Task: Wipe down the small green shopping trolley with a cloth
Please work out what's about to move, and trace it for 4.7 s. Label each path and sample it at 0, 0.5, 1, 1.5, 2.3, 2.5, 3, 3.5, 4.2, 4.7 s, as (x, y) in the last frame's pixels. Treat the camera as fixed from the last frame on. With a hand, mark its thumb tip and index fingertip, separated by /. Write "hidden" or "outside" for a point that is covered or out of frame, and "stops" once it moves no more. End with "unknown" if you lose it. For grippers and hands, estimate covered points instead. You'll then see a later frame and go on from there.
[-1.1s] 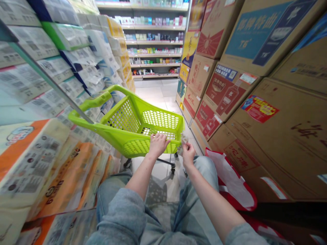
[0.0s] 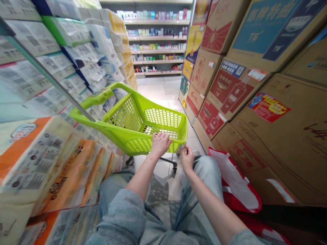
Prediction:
crumpled whitish cloth: (181, 150) (178, 155) (179, 132) (178, 133) (162, 132) (165, 132) (179, 132) (165, 132) (182, 130) (185, 127)
left hand: (172, 140)/(169, 139) (172, 139)/(168, 139) (169, 139)/(169, 135) (151, 134)/(151, 131) (151, 133)/(149, 133) (152, 133)/(150, 134) (153, 133)/(151, 133) (153, 133)/(151, 133) (154, 132)/(154, 128) (160, 131)/(157, 132)
right hand: (183, 149)/(183, 146) (177, 149)/(178, 150) (182, 139)/(181, 134) (181, 135)/(179, 131) (166, 137)/(163, 129) (174, 137)/(170, 130) (184, 134)/(182, 131) (172, 135)/(169, 130) (187, 132)/(185, 129) (189, 131)/(187, 124)

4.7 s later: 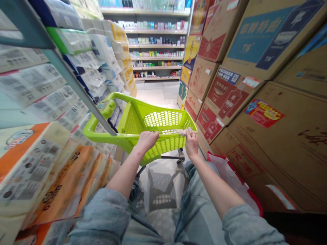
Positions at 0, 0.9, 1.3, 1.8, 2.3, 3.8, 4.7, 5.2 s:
crumpled whitish cloth: (184, 132) (181, 143) (180, 150) (184, 150) (180, 152) (180, 151) (180, 151) (173, 148)
left hand: (159, 137)/(156, 137) (162, 138)/(158, 139) (164, 138)/(161, 140) stops
right hand: (188, 136)/(185, 130) (185, 141)/(183, 142) (183, 146)/(184, 144) (189, 145)/(188, 143) (180, 146)/(182, 146) (181, 147)/(180, 145) (181, 145)/(180, 145) (173, 145)/(172, 143)

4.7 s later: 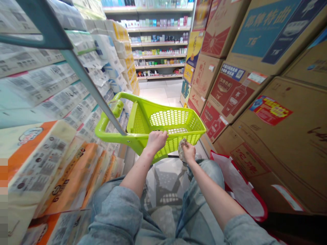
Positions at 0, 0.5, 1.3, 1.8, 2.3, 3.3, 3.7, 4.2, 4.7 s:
crumpled whitish cloth: (182, 149) (174, 146) (179, 150) (176, 148) (174, 148) (171, 147) (168, 147) stops
left hand: (167, 136)/(164, 137) (167, 135)/(164, 137) (155, 134)/(151, 135) (156, 134)/(152, 135) stops
right hand: (182, 144)/(181, 143) (175, 143)/(173, 141) (180, 149)/(179, 148) (177, 148)/(176, 146) (174, 145)/(173, 144) (171, 145)/(170, 145) (168, 146)/(166, 143) stops

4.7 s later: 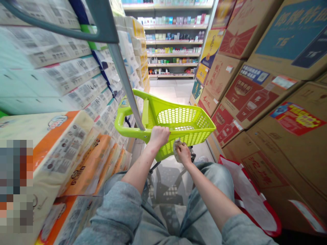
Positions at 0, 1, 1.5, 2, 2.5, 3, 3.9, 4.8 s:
crumpled whitish cloth: (176, 148) (186, 135) (193, 130) (180, 129) (180, 131) (188, 130) (179, 129) (180, 129)
left hand: (169, 133)/(165, 134) (169, 133)/(166, 134) (169, 133)/(166, 135) (168, 133)/(166, 135) (169, 134)/(166, 134) (164, 134)/(166, 132) (145, 124)/(140, 123) (146, 127)/(140, 127)
right hand: (177, 146)/(176, 143) (186, 136)/(184, 132) (195, 131)/(194, 129) (182, 131)/(180, 129) (183, 134)/(182, 131) (191, 133)/(190, 129) (180, 132)/(180, 129) (183, 132)/(183, 130)

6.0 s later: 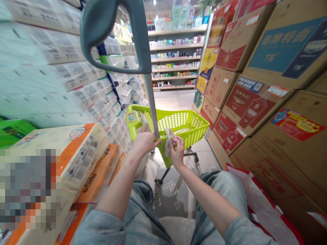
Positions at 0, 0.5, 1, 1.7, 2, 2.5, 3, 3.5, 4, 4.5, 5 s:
crumpled whitish cloth: (169, 142) (178, 139) (174, 144) (179, 148) (176, 154) (169, 137) (176, 133) (176, 144) (176, 149) (179, 142) (184, 134)
left hand: (161, 140)/(154, 137) (161, 142)/(155, 138) (164, 141)/(157, 138) (166, 139)/(159, 137) (167, 138)/(160, 136) (165, 135)/(160, 137) (156, 132)/(153, 138) (156, 131)/(154, 138) (165, 130)/(161, 137) (170, 131)/(166, 138) (176, 132)/(173, 138)
right hand: (172, 141)/(170, 139) (181, 139)/(179, 138) (175, 144)/(173, 144) (180, 147)/(178, 145) (177, 155)/(174, 153) (171, 136)/(168, 132) (179, 129)/(177, 132) (177, 145)/(176, 140) (173, 148)/(175, 146) unknown

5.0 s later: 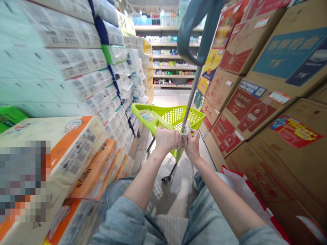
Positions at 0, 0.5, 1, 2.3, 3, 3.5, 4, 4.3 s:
crumpled whitish cloth: (184, 133) (176, 128) hidden (180, 118) (188, 133) (175, 137) (177, 138) (181, 135)
left hand: (177, 131)/(173, 137) (175, 135)/(171, 139) (176, 133)/(172, 140) (164, 130)/(166, 131) (164, 130)/(166, 131) (165, 129)/(167, 132) (165, 130)/(167, 132) (168, 130)/(170, 132)
right hand: (183, 135)/(184, 131) (181, 122)/(180, 123) unknown

